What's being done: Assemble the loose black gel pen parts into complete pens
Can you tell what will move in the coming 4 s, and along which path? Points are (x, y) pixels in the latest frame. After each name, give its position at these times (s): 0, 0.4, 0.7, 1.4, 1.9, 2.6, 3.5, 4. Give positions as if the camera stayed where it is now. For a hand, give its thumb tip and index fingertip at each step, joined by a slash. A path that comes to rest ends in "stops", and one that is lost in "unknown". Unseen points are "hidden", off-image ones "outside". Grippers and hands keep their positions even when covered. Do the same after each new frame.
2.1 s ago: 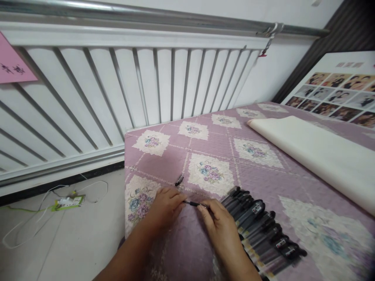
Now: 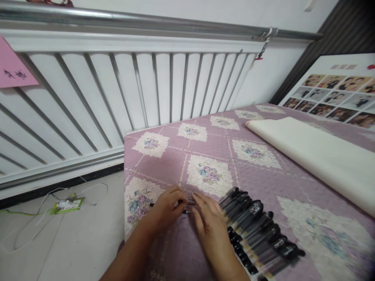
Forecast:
black gel pen body: (172, 209) (172, 209) (172, 209) (173, 200) (175, 202) (181, 200) (219, 214) (275, 233)
clear and black pen cap: (189, 202) (191, 208) (200, 202) (202, 199) (194, 204) (199, 202) (234, 199) (290, 221)
left hand: (183, 199)/(186, 204) (185, 208)/(189, 211) (181, 212)/(182, 204) (174, 203)/(179, 204) (177, 206)/(181, 201) (172, 199)/(176, 201) (182, 208)/(183, 209) (183, 206)/(184, 209)
right hand: (196, 207)/(191, 194) (192, 209)/(185, 203) (199, 204)/(196, 193) (201, 200)/(204, 192) (189, 204)/(188, 200) (193, 202)/(193, 199) (230, 203)/(237, 192) (286, 216)/(292, 209)

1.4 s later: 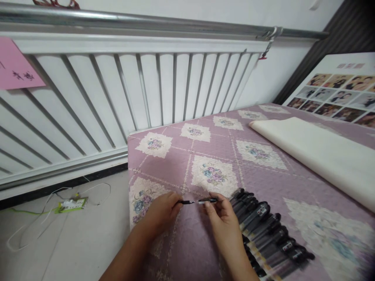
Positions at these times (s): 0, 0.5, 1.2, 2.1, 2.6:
black gel pen body: (179, 201) (181, 203) (188, 201) (227, 216) (284, 236)
clear and black pen cap: (208, 201) (199, 205) (205, 204) (241, 201) (298, 223)
left hand: (179, 204)/(183, 205) (182, 207)/(186, 202) (177, 200)/(181, 202) (188, 210)/(188, 210) (188, 207)/(189, 211)
right hand: (207, 201)/(209, 193) (195, 206)/(193, 201) (198, 203)/(198, 200) (237, 205)/(243, 194) (294, 219)/(300, 212)

